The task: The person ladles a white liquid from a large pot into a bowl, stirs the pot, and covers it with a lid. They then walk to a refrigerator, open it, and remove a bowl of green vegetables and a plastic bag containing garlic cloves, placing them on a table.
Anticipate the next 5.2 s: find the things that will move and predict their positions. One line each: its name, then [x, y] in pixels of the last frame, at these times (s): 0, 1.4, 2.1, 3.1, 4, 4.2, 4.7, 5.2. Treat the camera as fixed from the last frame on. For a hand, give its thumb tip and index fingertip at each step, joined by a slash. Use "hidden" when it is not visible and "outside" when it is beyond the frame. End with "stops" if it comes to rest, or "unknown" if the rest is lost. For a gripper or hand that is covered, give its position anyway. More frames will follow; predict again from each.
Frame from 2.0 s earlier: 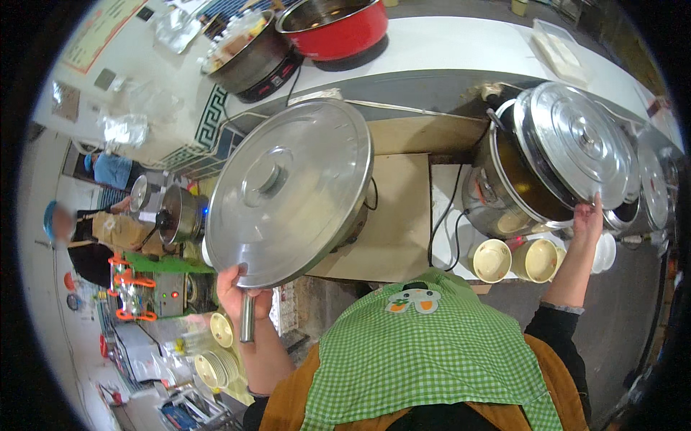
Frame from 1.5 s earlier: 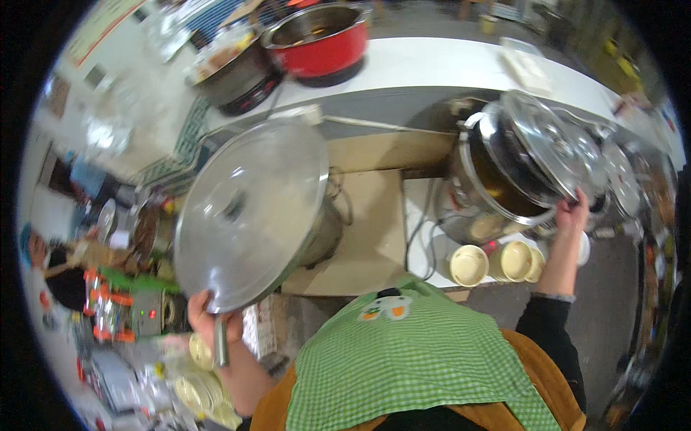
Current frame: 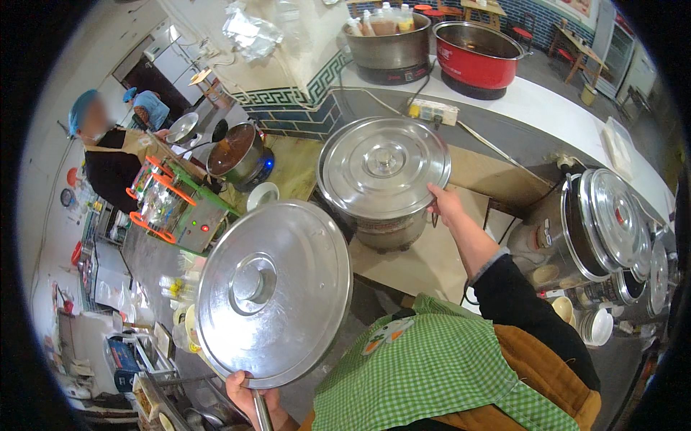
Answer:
large steel pot lid: [273, 293] [329, 229] [360, 153] [346, 165] [346, 165] [346, 165] hidden hidden
ridged steel pot lid: [384, 167] [353, 144] hidden hidden hidden hidden hidden hidden
long-handled steel ladle: [262, 411] [281, 326] [294, 394] outside outside [160, 420] [127, 367] [112, 330]
left hand: [235, 370]/[242, 361] [265, 326]/[289, 317] [287, 395]/[293, 383] outside outside outside/[171, 429] [132, 377]/[133, 374] [114, 336]/[116, 333]
right hand: [430, 184]/[429, 192] [327, 222]/[328, 208] [354, 147]/[355, 133] [295, 338]/[289, 324] [204, 409]/[201, 408] [194, 400]/[190, 396] [163, 353]/[161, 349] [141, 312]/[142, 308]

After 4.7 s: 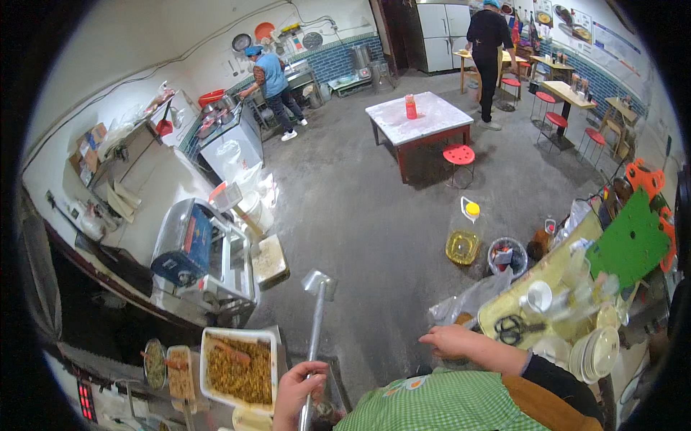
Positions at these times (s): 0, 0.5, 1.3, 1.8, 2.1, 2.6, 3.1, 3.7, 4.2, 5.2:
long-handled steel ladle: [314, 343] [272, 223] [257, 160] [275, 118] [291, 96] [298, 97] [319, 68] [339, 48] [350, 44] hidden
left hand: [322, 376]/[324, 366] [275, 238]/[279, 235] [259, 160]/[261, 161] [277, 119]/[279, 119] [288, 100]/[290, 99] [295, 100]/[298, 103] [319, 69]/[321, 68] [338, 50]/[340, 49] [351, 45]/[352, 44] [371, 50]/[372, 51]
right hand: [434, 355]/[423, 342] [389, 250]/[385, 243] [334, 137]/[330, 131] [350, 130]/[352, 128] [384, 157]/[388, 158] [363, 105]/[364, 106] [377, 106]/[381, 109] [384, 81]/[387, 82] [385, 77]/[389, 79] [394, 76]/[398, 79]

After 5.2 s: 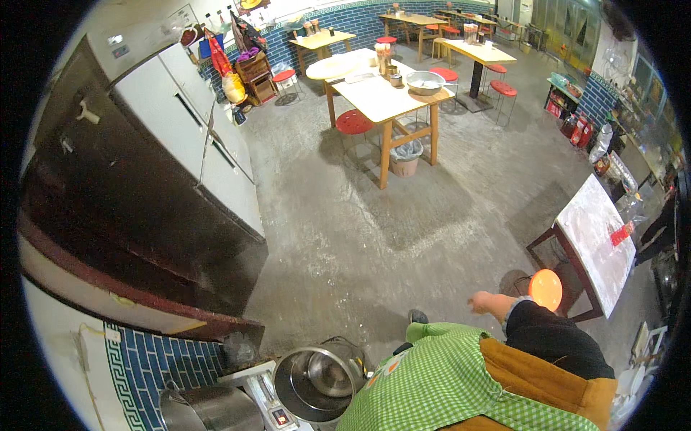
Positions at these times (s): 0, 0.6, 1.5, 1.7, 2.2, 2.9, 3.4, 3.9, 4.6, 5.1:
steel bowl of white liquid with spoon: [424, 82] [424, 82] [424, 82] [428, 92] [419, 105] [245, 85] [210, 100] [215, 112] [209, 97] [180, 95]
refrigerator door: [186, 78] [186, 78] [186, 78] [186, 78] [186, 78] [186, 78] [186, 78] [189, 84] [226, 58] [240, 52]
left hand: [231, 402]/[237, 399] [303, 324]/[309, 328] [275, 166]/[276, 169] [267, 163]/[269, 167] [266, 149]/[266, 153] [239, 106]/[242, 110] [223, 117]/[220, 122] [230, 126]/[225, 135] [216, 115]/[216, 120] [182, 109]/[182, 113]
right hand: [472, 314]/[469, 305] [431, 239]/[424, 233] [422, 102]/[421, 109] [431, 109]/[432, 113] [431, 123]/[429, 125] [271, 89]/[270, 91] [201, 103]/[199, 107] [202, 103]/[197, 104] [268, 52]/[266, 54] [291, 39]/[289, 44]

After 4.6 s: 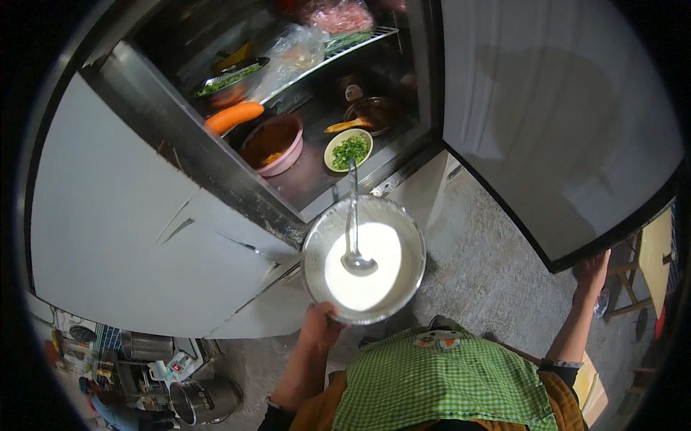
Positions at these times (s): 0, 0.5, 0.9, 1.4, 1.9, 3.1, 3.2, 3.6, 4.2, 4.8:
steel bowl of white liquid with spoon: [363, 259] [302, 161] [303, 140] [311, 134] [318, 130] [300, 122] stops
refrigerator door: [561, 124] [590, 156] [588, 168] [595, 196] [592, 196] [629, 73] stops
steel bowl of green vegetables: [231, 82] [231, 82] [231, 82] [231, 82] [231, 82] [231, 82] [231, 82] [221, 101] [461, 46] [589, 415]
left hand: [332, 305]/[340, 294] [288, 203]/[298, 197] [281, 140]/[287, 143] [298, 142]/[297, 123] [291, 131]/[300, 128] [290, 290]/[302, 276] [290, 308]/[301, 293] [257, 341]/[264, 329] [321, 312]/[332, 298] [488, 365]/[494, 352]
right hand: [608, 255]/[605, 241] [638, 307]/[631, 291] [639, 323]/[636, 312] [626, 327]/[638, 323] [642, 320]/[639, 313] [471, 226]/[461, 212] [384, 169]/[375, 139] [214, 120]/[224, 103] [516, 125]/[527, 103] outside

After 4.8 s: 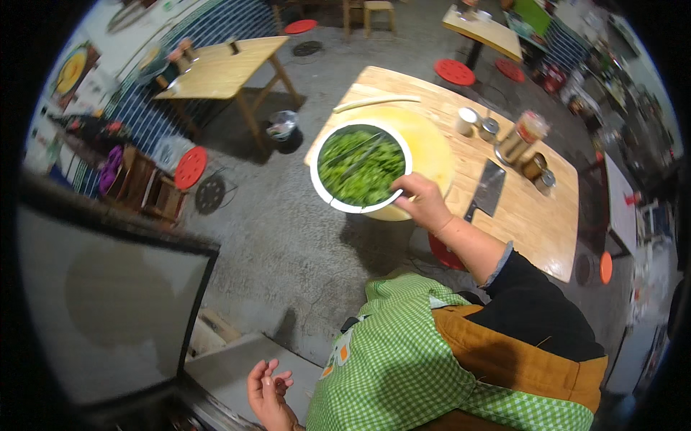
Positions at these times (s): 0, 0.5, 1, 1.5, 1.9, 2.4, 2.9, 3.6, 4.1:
steel bowl of green vegetables: [361, 166] [533, 216] hidden hidden hidden hidden hidden hidden hidden
left hand: [267, 377]/[264, 364] [302, 312]/[298, 295] [288, 349]/[279, 336] outside outside outside outside outside outside
right hand: [394, 197]/[395, 188] [521, 231]/[523, 232] [445, 165]/[447, 165] [267, 285]/[271, 281] [178, 380]/[172, 388] outside unknown

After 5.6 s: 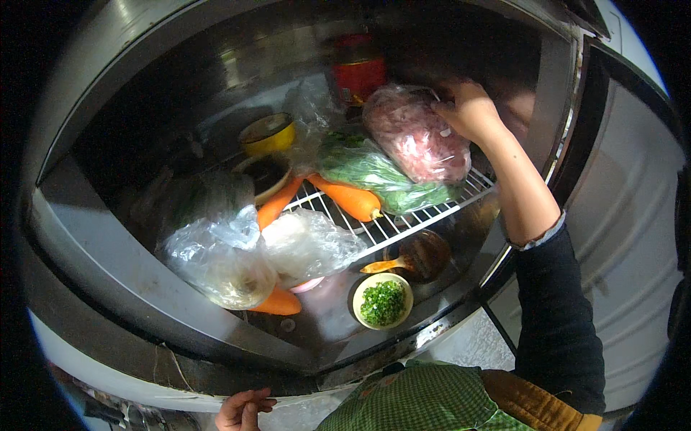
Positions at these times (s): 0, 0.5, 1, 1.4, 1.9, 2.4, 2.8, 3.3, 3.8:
plastic bag of garlic cloves: [316, 113] [316, 113] [296, 129] [318, 118] [307, 79] [324, 206] [421, 291] [439, 350] [466, 426]
left hand: [251, 404]/[251, 393] [257, 407]/[259, 398] [257, 407]/[265, 405] [260, 406]/[268, 403] [263, 407]/[268, 399] [346, 376]/[354, 293] [372, 280]/[402, 262] [408, 335]/[424, 339] [448, 378]/[467, 385]
right hand: [431, 104]/[437, 80] [345, 164]/[341, 147] [304, 150]/[311, 118] [329, 95]/[332, 81] [339, 50]/[333, 42] [428, 134]/[431, 116] [485, 293]/[491, 268] [531, 351]/[520, 329] [451, 423]/[444, 414]

